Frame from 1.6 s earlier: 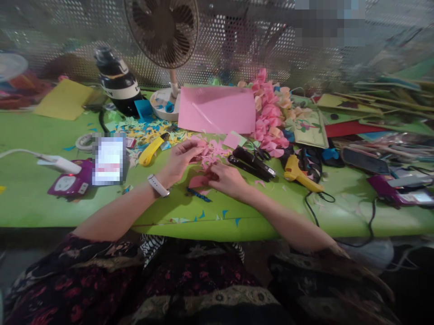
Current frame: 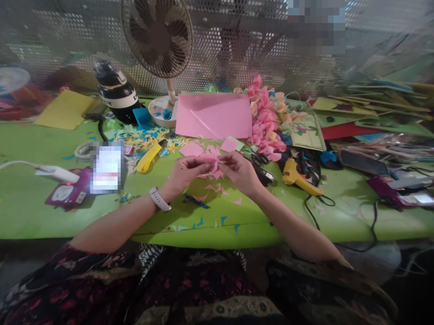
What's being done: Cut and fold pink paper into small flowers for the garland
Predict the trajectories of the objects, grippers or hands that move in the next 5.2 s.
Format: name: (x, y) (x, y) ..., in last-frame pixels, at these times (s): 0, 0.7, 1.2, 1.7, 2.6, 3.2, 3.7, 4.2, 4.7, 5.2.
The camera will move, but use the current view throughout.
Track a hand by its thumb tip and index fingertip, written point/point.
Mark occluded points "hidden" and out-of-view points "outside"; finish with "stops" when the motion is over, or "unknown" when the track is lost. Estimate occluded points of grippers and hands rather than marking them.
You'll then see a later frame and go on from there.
black stapler: (260, 172) (260, 172) (260, 172) (260, 172) (260, 172) (260, 172) (260, 172) (260, 172) (260, 172) (241, 161)
rounded pink paper cutout: (211, 163) (212, 165) (211, 166) (211, 166) (210, 166) (212, 163) (211, 158) (225, 154) stops
left hand: (214, 166)/(211, 164) (211, 168)/(208, 168) (212, 169)/(206, 171) (212, 169)/(207, 169) (210, 169)/(207, 169) (211, 170)/(206, 170) (207, 165)/(202, 164) (222, 163)/(216, 166) stops
right hand: (216, 165)/(219, 162) (216, 170)/(216, 158) (216, 169)/(215, 159) (214, 169)/(216, 159) (215, 167)/(216, 158) (216, 166)/(216, 158) (239, 151)/(236, 146) (225, 160)/(223, 156) (225, 160)/(223, 155) (235, 154)/(232, 149)

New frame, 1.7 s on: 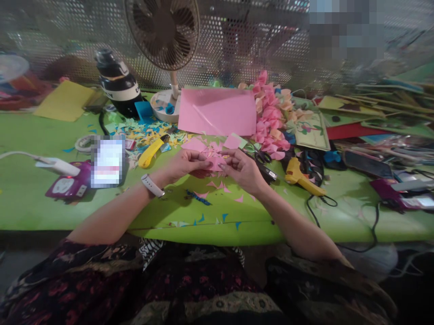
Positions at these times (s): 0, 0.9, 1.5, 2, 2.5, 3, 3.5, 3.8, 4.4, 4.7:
black stapler: (264, 172) (264, 172) (264, 172) (264, 172) (264, 172) (264, 172) (245, 158) (248, 161) (246, 167) (247, 168)
rounded pink paper cutout: (215, 162) (214, 162) (215, 160) (212, 157) (225, 157) (225, 156) (225, 159) (218, 157) (227, 171) (228, 168)
left hand: (215, 165)/(209, 166) (214, 166)/(210, 166) (214, 167)/(208, 166) (210, 162)/(205, 161) (225, 160)/(219, 163) (226, 159)/(219, 162) (223, 160)/(216, 163) (217, 161)/(212, 160) (229, 174)/(227, 174) (231, 169)/(228, 171)
right hand: (217, 165)/(219, 156) (218, 164)/(219, 155) (219, 163)/(219, 155) (243, 149)/(240, 143) (228, 157)/(227, 153) (229, 156)/(226, 152) (239, 151)/(236, 146) (245, 166)/(242, 155) (244, 172)/(238, 165) (244, 172)/(237, 167)

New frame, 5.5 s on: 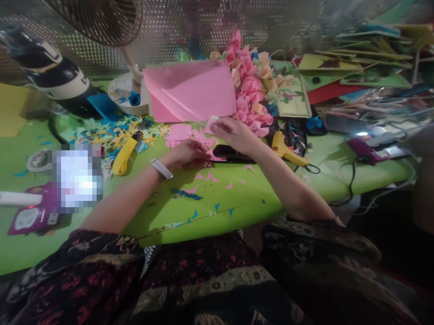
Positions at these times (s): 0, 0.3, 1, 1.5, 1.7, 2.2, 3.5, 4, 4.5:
black stapler: (234, 154) (235, 155) (234, 157) (233, 157) (234, 157) (234, 157) (228, 155) (243, 149) (234, 156)
left hand: (213, 157)/(207, 154) (214, 157)/(206, 153) (214, 157)/(206, 152) (214, 157)/(207, 153) (214, 157)/(207, 153) (214, 157)/(206, 153) (244, 138)/(245, 139) (238, 140)/(239, 143) (226, 128)/(230, 118)
right hand: (208, 127)/(210, 129) (198, 127)/(205, 118) (197, 131)/(203, 122) (198, 131)/(202, 124) (198, 132)/(203, 124) (198, 133)/(203, 125) (240, 129)/(231, 97) (224, 127)/(216, 110) (211, 136)/(209, 137)

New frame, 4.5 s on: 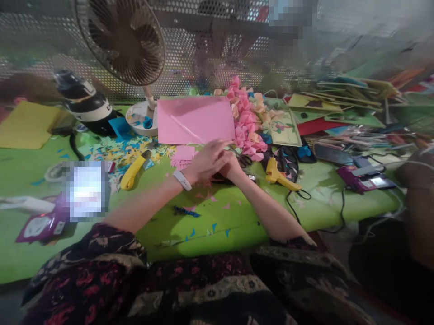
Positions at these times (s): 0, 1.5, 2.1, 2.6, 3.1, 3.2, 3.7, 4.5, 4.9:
black stapler: (232, 178) (236, 183) (243, 187) stops
rounded pink paper cutout: hidden (198, 167) (195, 170) (192, 167) (189, 169) (190, 170) (190, 170) (192, 174) (190, 176)
left hand: (225, 153)/(229, 145) (200, 167)/(197, 159) (192, 174)/(194, 166) (188, 166)/(188, 168) (186, 166)/(186, 170) (186, 167)/(186, 170) (188, 170)/(186, 174) (192, 177)/(191, 178) (197, 190)/(194, 179)
right hand: (212, 157)/(209, 158) (219, 175)/(216, 170) (202, 173)/(200, 170) (195, 173)/(200, 168) (193, 176)/(195, 171) (193, 175)/(194, 172) (194, 175)/(195, 174) (193, 180)/(193, 173) (196, 182)/(192, 175)

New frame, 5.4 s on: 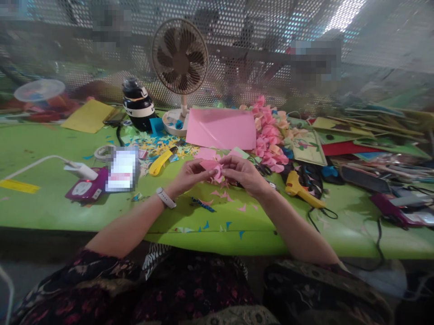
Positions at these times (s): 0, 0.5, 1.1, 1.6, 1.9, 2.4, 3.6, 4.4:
left hand: (218, 173)/(216, 170) (218, 171)/(218, 173) (220, 179)/(218, 174) (219, 182)/(214, 181) (214, 168)/(209, 173) (212, 170)/(211, 160) (211, 166)/(212, 164) (211, 166)/(212, 163)
right hand: (218, 173)/(218, 166) (215, 178)/(214, 169) (215, 174)/(214, 166) (214, 175)/(210, 168) (220, 167)/(215, 158) (221, 171)/(216, 150) (223, 168)/(220, 150) (220, 168)/(223, 158)

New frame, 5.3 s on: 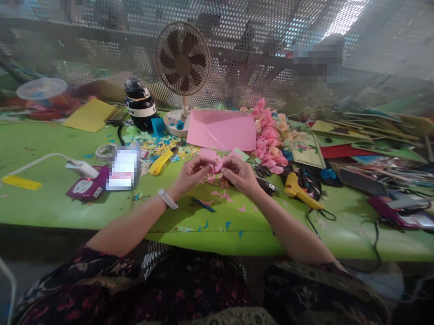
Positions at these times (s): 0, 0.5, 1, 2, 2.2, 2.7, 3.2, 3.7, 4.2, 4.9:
right hand: (219, 170)/(221, 171) (221, 169)/(217, 165) (222, 168)/(219, 170) (222, 169)/(216, 165) (222, 169)/(217, 165) (221, 170)/(214, 168) (222, 170)/(214, 167) (220, 171)/(212, 165) (220, 170)/(212, 166) (222, 168)/(215, 163)

